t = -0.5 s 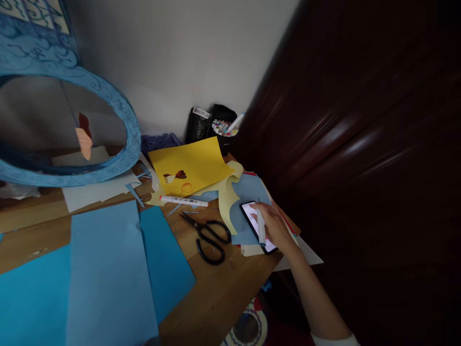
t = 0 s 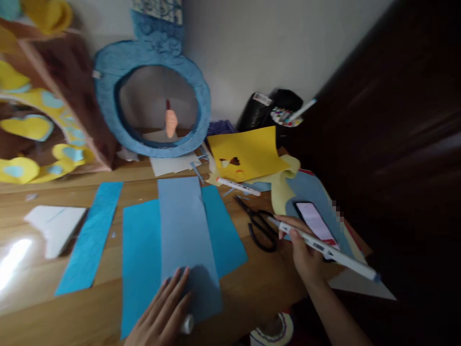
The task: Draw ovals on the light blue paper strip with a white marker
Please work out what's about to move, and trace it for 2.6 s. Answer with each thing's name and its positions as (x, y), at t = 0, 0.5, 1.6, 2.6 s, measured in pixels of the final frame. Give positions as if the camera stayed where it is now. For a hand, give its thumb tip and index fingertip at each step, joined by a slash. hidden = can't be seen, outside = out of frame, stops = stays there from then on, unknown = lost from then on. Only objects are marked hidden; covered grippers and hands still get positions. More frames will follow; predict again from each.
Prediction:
white marker with blue end: (326, 250) (189, 219) (190, 218) (197, 216)
left hand: (186, 322)/(197, 294) (182, 322)/(192, 298) (180, 320)/(190, 302) (177, 317)/(189, 299)
right hand: (288, 227)/(275, 219) (164, 220)/(168, 217) (162, 221)/(166, 220) (166, 219)/(174, 222)

